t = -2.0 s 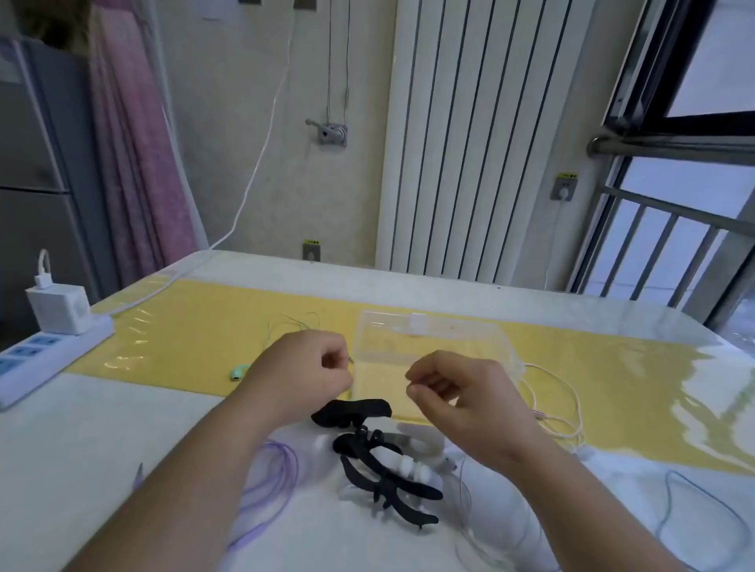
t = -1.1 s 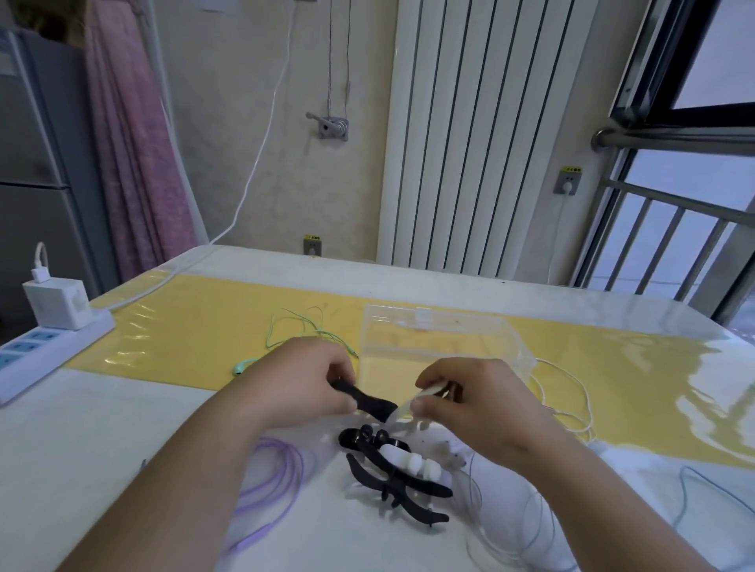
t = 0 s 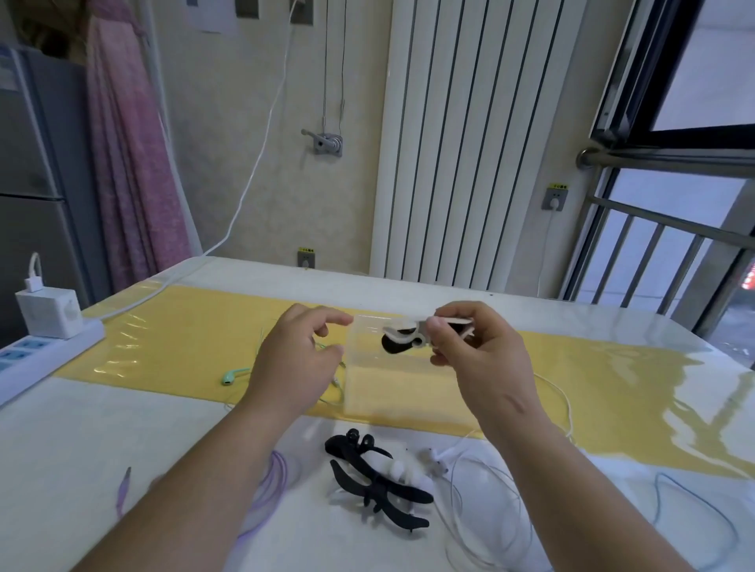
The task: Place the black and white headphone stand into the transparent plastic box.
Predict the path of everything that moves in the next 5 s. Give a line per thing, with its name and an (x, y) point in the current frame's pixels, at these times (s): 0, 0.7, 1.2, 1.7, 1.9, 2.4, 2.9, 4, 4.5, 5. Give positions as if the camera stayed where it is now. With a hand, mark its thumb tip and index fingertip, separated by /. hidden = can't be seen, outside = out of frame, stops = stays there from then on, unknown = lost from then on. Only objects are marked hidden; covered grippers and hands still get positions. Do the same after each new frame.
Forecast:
black headphone stand clip: (410, 340) (399, 342) (378, 368) (378, 368) (378, 368) (378, 368) (378, 368) hidden hidden hidden
white headphone stand clip: (418, 333) (387, 366) (369, 378) (369, 378) (369, 378) (369, 378) (369, 378) (369, 378) hidden hidden
bunch of black headphone stand clips: (381, 489) (381, 489) (381, 489) (376, 453) (380, 414) (403, 385) stops
bunch of black and white stand clips: (360, 453) (360, 453) (360, 453) (360, 453) (360, 453) (360, 453) (360, 453) (425, 317) (404, 348) (404, 348)
left hand: (337, 345)/(356, 323) (354, 349)/(362, 350) (350, 348)/(363, 350) (351, 348)/(362, 349) (350, 347)/(361, 350) (351, 350)/(362, 352) (349, 350)/(362, 352) (348, 352)/(355, 363) (364, 361)/(351, 361) (366, 362)/(368, 344)
right hand: (426, 317)/(433, 319) (403, 339)/(393, 335) (408, 372)/(393, 374) (379, 483)/(374, 427) (382, 425)/(374, 398) (389, 350)/(396, 316) (351, 497)/(337, 416) (406, 338)/(411, 314) (438, 376)/(425, 361) (448, 414)/(435, 406)

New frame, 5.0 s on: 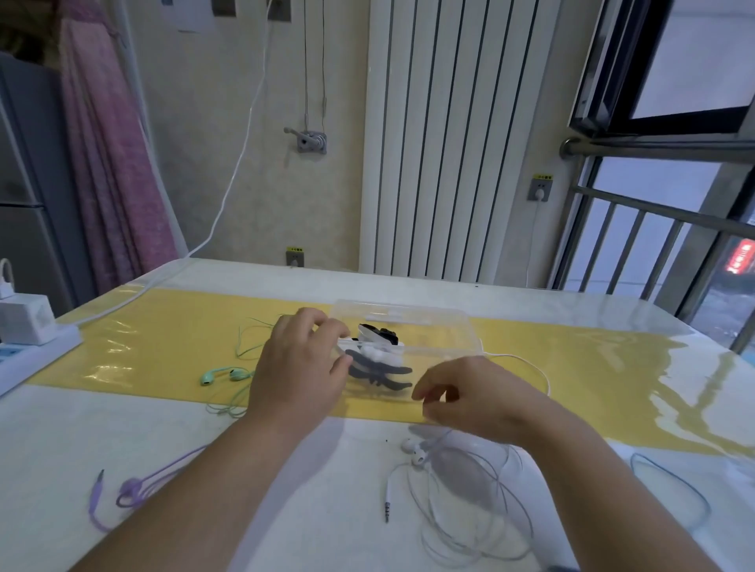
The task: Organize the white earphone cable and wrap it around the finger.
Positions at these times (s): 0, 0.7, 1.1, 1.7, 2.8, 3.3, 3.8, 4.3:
white wired earphones: (460, 492) (440, 474) (426, 453) (415, 443) (404, 442) (404, 444) (414, 439) (446, 396)
left hand: (343, 356)/(344, 338) (425, 446)/(390, 431) (357, 354)/(367, 363) (365, 342)/(377, 357) (355, 346)/(362, 360) (382, 388)/(371, 341) (352, 338)/(353, 353) (278, 293)/(284, 308)
right hand: (424, 404)/(412, 396) (427, 397)/(429, 402) (433, 410)/(437, 408) (402, 370)/(402, 385) (439, 326)/(428, 338) (428, 339)/(429, 368) (435, 333)/(479, 363) (483, 298)/(503, 325)

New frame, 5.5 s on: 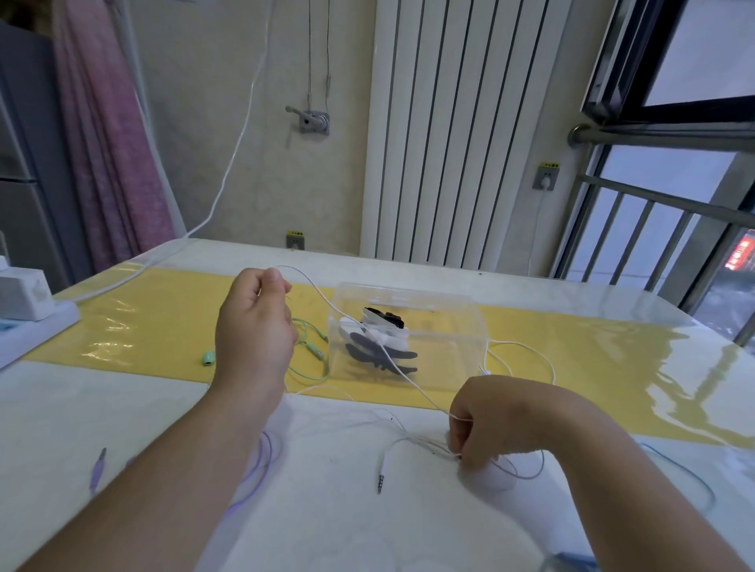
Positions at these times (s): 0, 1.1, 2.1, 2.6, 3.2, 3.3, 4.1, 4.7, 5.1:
white wired earphones: (431, 403) (454, 358) (449, 357) (430, 343) (412, 342) (412, 342) (417, 359) (416, 354) (425, 349)
left hand: (270, 269)/(289, 292) (295, 304)/(297, 284) (411, 375)/(395, 380) (355, 308)/(343, 334) (331, 292)/(324, 321) (326, 289)/(327, 319) (373, 318)/(387, 342) (315, 287)/(327, 322) (304, 326)/(316, 334)
right hand: (463, 456)/(459, 453) (451, 331)/(449, 350) (442, 340)/(435, 354) (484, 365)/(432, 344) (461, 390)/(438, 343) (459, 390)/(439, 345) (433, 329)/(432, 348) (446, 361)/(446, 382) (486, 320)/(501, 354)

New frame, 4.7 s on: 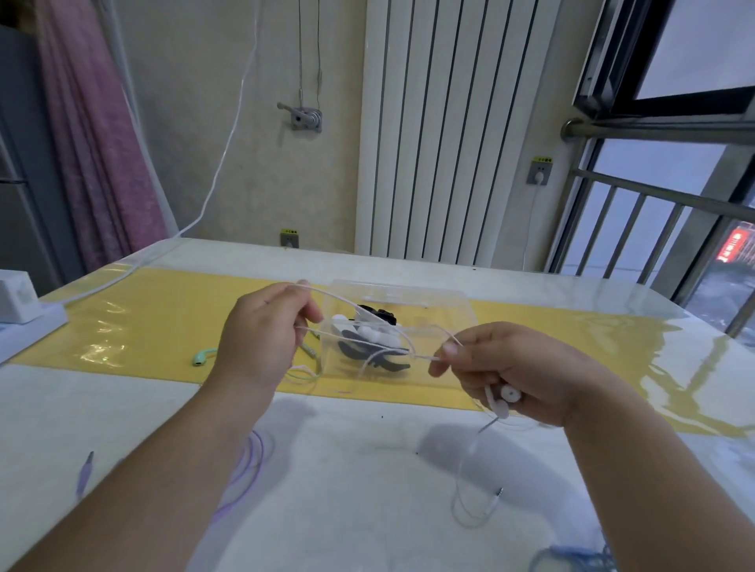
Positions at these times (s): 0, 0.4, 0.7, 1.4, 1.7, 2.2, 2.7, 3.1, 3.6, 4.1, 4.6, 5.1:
white wired earphones: (407, 350) (416, 345) (399, 380) (418, 382) (410, 342) (401, 365) (402, 358) (389, 334) (395, 364) (383, 354) (385, 324) (385, 306)
left hand: (304, 284)/(317, 320) (295, 325)/(307, 332) (348, 383)/(369, 327) (399, 340)/(404, 347) (364, 313)/(349, 344) (314, 338)/(307, 340) (404, 383)/(379, 406) (378, 344)/(365, 352) (384, 331)/(373, 338) (303, 277)/(311, 299) (297, 307)/(288, 310) (246, 252)/(302, 242)
right hand: (437, 357)/(437, 379) (476, 315)/(492, 350) (455, 320)/(446, 345) (427, 381)/(446, 414) (449, 320)/(430, 331) (473, 314)/(455, 325) (483, 277)/(470, 271) (467, 305)/(456, 305) (424, 340)/(435, 346) (419, 376)/(412, 392) (471, 322)/(484, 333) (454, 310)/(463, 338)

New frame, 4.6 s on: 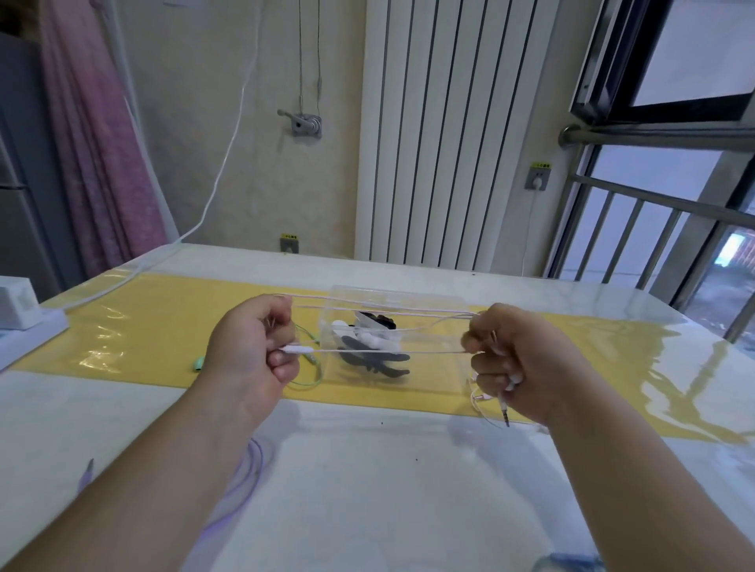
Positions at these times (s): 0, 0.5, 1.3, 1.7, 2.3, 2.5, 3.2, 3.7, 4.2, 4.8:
white wired earphones: (383, 330) (383, 312) (393, 339) (394, 337) (394, 341) (396, 336) (355, 305) (365, 341) (370, 337) (397, 369)
left hand: (296, 313)/(288, 316) (246, 259)/(301, 248) (317, 316)/(296, 319) (309, 337)/(294, 341) (305, 344)/(295, 337) (283, 335)/(298, 313) (240, 246)/(300, 233) (274, 250)/(295, 252) (272, 280)/(287, 272) (348, 301)/(360, 326)
right hand: (469, 328)/(483, 339) (452, 315)/(462, 344) (480, 304)/(477, 328) (472, 307)/(483, 320) (471, 304)/(479, 319) (470, 305)/(477, 320) (429, 338)/(438, 360) (411, 370)/(429, 386) (430, 332)/(432, 355) (440, 323)/(434, 340)

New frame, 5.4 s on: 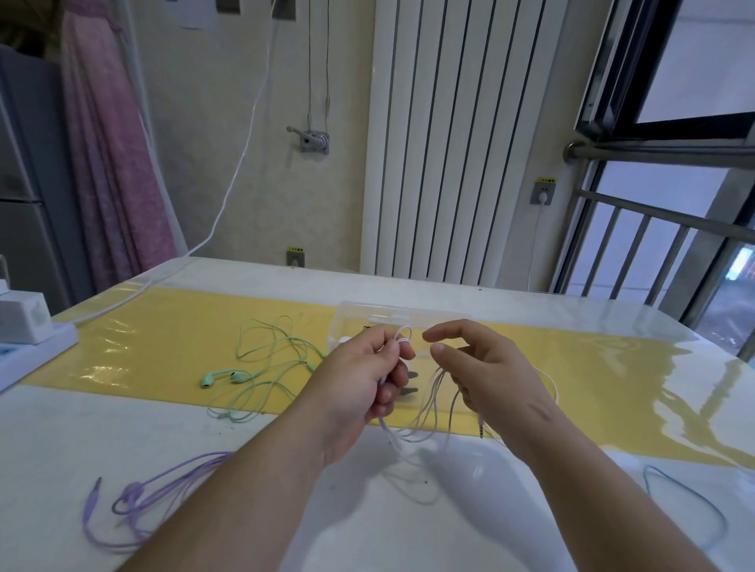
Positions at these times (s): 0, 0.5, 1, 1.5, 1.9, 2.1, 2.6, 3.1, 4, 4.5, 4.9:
white wired earphones: (419, 401) (418, 403) (433, 388) (435, 369) (429, 361) (426, 348) (433, 382) (455, 453) (460, 451) (443, 459) (445, 465)
left hand: (394, 343)/(409, 356) (398, 364)/(400, 376) (409, 381)/(406, 374) (395, 340)/(407, 343) (394, 342)/(405, 330) (390, 345)/(405, 334) (378, 365)/(401, 362) (411, 403)/(439, 407) (416, 403)/(432, 409) (409, 412)/(419, 419) (414, 419)/(428, 427)
right hand: (436, 343)/(427, 338) (423, 355)/(422, 360) (452, 340)/(455, 360) (475, 349)/(478, 348) (449, 317)/(435, 331) (457, 310)/(445, 324) (479, 375)/(465, 380) (487, 464)/(475, 447) (504, 462)/(483, 435) (483, 483)/(486, 499) (483, 497)/(456, 484)

